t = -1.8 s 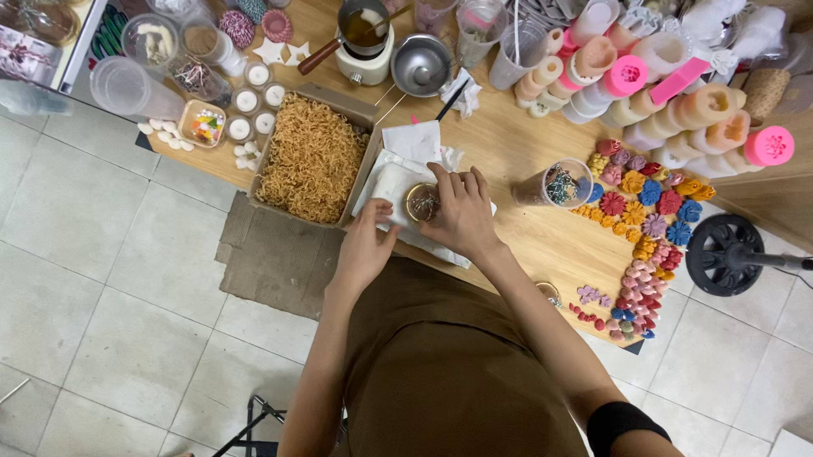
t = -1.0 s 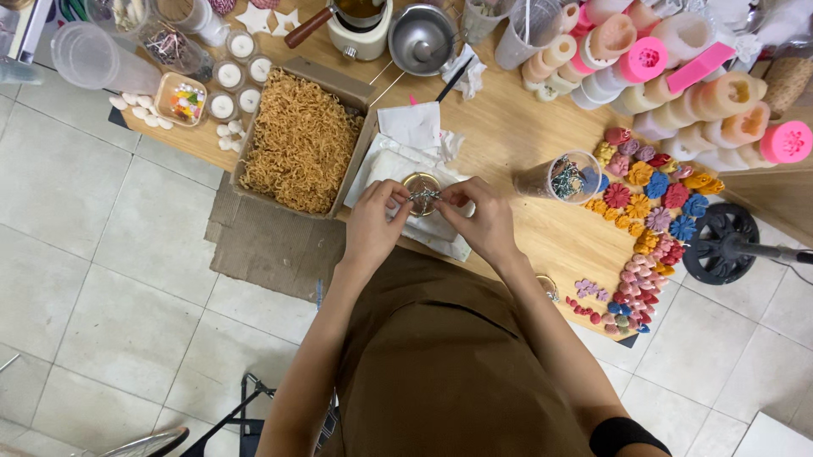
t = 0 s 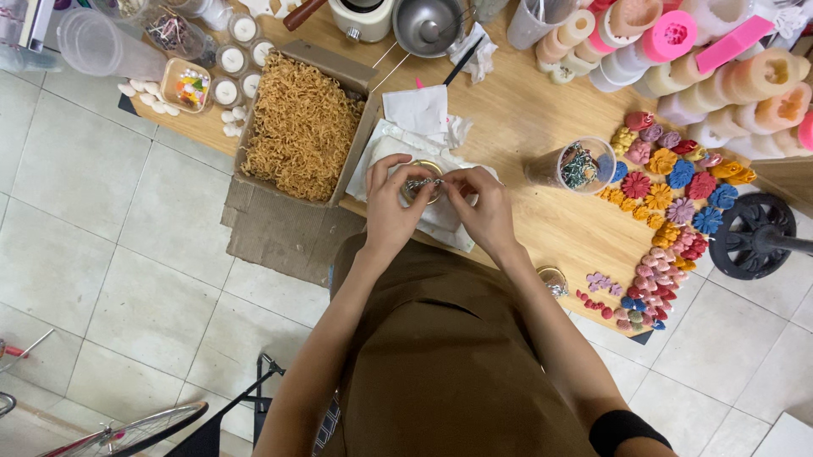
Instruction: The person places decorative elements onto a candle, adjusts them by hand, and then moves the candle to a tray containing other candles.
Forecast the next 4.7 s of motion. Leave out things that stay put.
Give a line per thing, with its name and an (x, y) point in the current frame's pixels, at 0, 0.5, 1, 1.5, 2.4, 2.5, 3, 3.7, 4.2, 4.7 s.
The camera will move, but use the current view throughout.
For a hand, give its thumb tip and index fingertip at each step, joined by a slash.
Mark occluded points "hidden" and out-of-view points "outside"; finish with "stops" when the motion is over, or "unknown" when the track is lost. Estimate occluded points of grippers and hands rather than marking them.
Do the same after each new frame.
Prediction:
left hand: (431, 187)/(424, 176) (422, 215)/(408, 158) (418, 217)/(414, 168) (437, 212)/(419, 168) stops
right hand: (446, 188)/(446, 179) (463, 173)/(442, 149) (455, 161)/(429, 152) (451, 163)/(427, 164) (439, 161)/(434, 161) (440, 161)/(437, 162) (440, 161)/(437, 163) (439, 165)/(437, 146) (448, 159)/(432, 152) (439, 156)/(430, 157)

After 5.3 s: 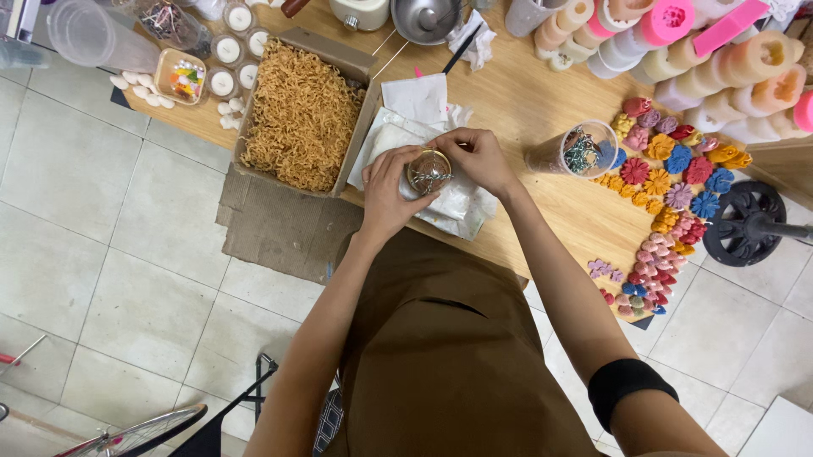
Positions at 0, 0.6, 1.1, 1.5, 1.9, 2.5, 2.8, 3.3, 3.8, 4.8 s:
left hand: (436, 195)/(419, 154) (423, 205)/(429, 154) (429, 198)/(428, 157) (427, 199)/(427, 157) (427, 200)/(428, 157) (429, 198)/(427, 156) (428, 199)/(429, 157) (424, 198)/(426, 155) (426, 201)/(427, 158) (449, 206)/(429, 155)
right hand: (443, 142)/(434, 146) (465, 203)/(474, 160) (437, 206)/(461, 156) (439, 206)/(460, 155) (438, 209)/(457, 158) (439, 205)/(456, 158) (441, 203)/(456, 158) (437, 206)/(464, 151) (438, 207)/(458, 155) (453, 193)/(461, 185)

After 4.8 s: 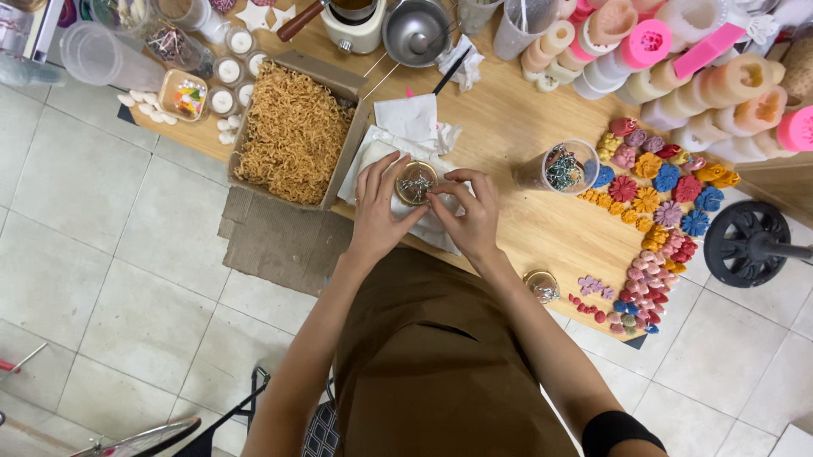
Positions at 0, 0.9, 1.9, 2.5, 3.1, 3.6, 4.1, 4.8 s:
gold-based glass dome candle with twine bow: (415, 183) (415, 186) (418, 184) (419, 181) (421, 178) (426, 179) (396, 187) (15, 260)
left hand: (426, 210)/(406, 159) (420, 219)/(431, 185) (415, 220)/(436, 195) (426, 219)/(396, 154) (423, 211)/(413, 158) (426, 210)/(418, 158) (402, 218)/(383, 164) (69, 282)/(4, 237)
right hand: (431, 198)/(438, 189) (442, 193)/(441, 187) (442, 180)/(438, 171) (451, 187)/(450, 161) (455, 194)/(446, 169) (454, 188)/(448, 171) (439, 195)/(437, 163) (36, 285)/(3, 221)

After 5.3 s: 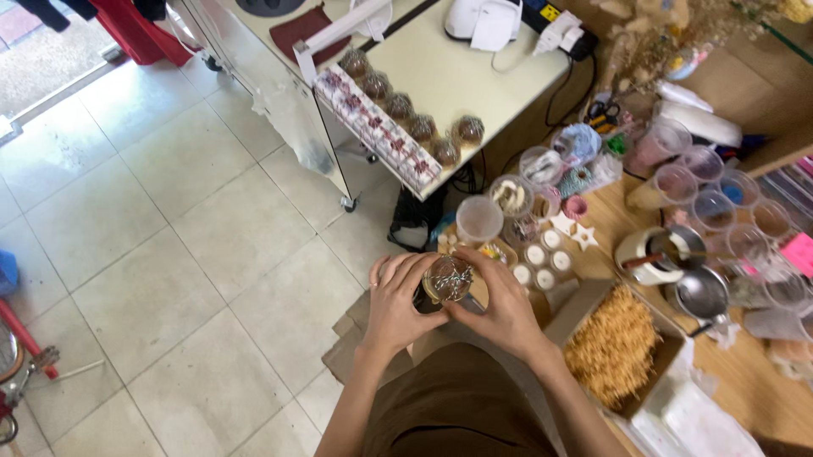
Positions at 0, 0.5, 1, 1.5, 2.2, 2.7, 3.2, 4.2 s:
gold-based glass dome candle with twine bow: (447, 279) (412, 122) (428, 89) (430, 96) (426, 103) (428, 101) (431, 88) (431, 88)
left hand: (447, 312)/(435, 259) (416, 133)/(414, 93) (415, 89)/(433, 61) (414, 94)/(440, 70) (404, 93)/(436, 78) (408, 91)/(436, 74) (408, 38)/(432, 17) (542, 343)/(559, 342)
right hand: (449, 306)/(461, 247) (435, 148)/(472, 100) (462, 112)/(494, 97) (459, 94)/(485, 90) (464, 106)/(490, 104) (459, 115)/(484, 116) (456, 149)/(483, 149) (562, 437)/(589, 445)

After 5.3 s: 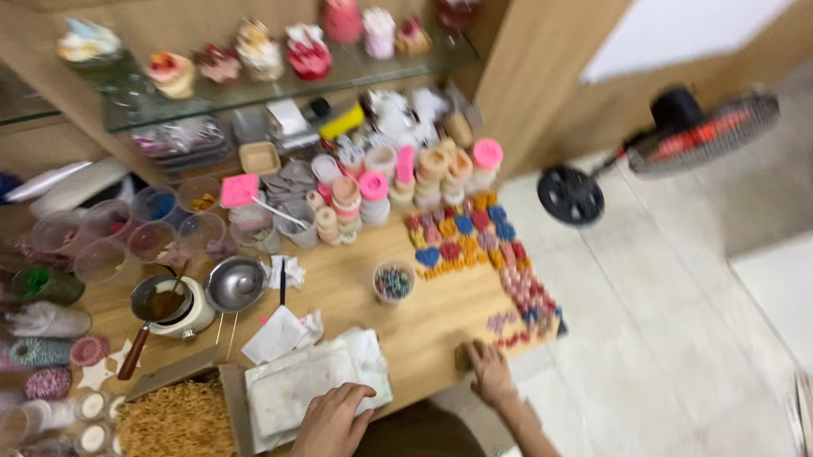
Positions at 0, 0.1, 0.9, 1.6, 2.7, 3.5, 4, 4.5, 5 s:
gold-based glass dome candle with twine bow: (466, 357) (461, 361) (352, 344) (334, 317) (325, 334) (322, 331) (324, 332) (319, 335) (319, 337)
left hand: (371, 411)/(373, 388) (383, 399)/(384, 374) (316, 388)/(313, 349) (334, 348)/(305, 318) (331, 356)/(302, 320) (327, 348)/(301, 319) (328, 349)/(304, 318) (322, 350)/(298, 320) (327, 346)/(307, 320)
right hand: (472, 383)/(467, 341) (468, 381)/(460, 347) (368, 389)/(332, 327) (341, 347)/(304, 301) (339, 348)/(312, 313) (334, 334)/(315, 311) (328, 338)/(309, 316) (331, 327)/(323, 317) (328, 328)/(325, 322)

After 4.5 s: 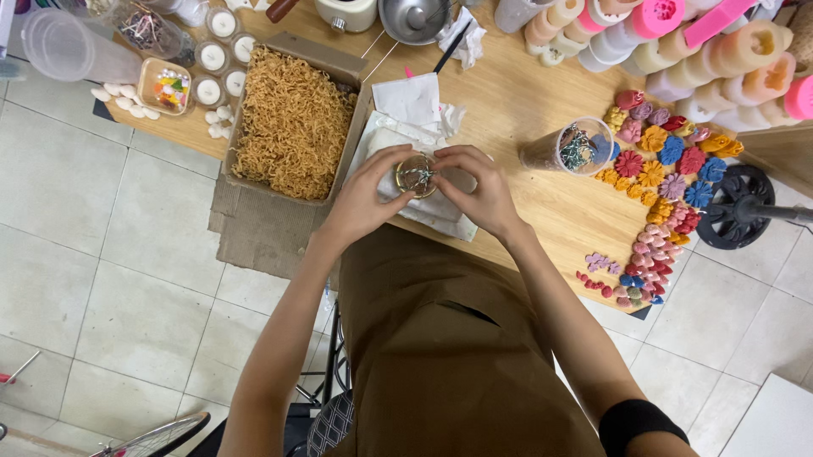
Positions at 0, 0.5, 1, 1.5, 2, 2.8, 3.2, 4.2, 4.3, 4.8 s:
left hand: (411, 197)/(412, 151) (419, 197)/(419, 158) (420, 199)/(417, 162) (419, 200)/(417, 160) (419, 203)/(418, 164) (415, 216)/(406, 159) (413, 213)/(409, 162) (409, 212)/(403, 152) (410, 210)/(406, 155) (411, 206)/(407, 158)
right hand: (435, 183)/(434, 168) (430, 181)/(432, 173) (426, 185)/(428, 175) (437, 174)/(435, 159) (437, 163)/(427, 159) (435, 155)/(427, 144) (432, 155)/(424, 142) (443, 207)/(438, 161) (434, 210)/(432, 162) (427, 207)/(432, 158)

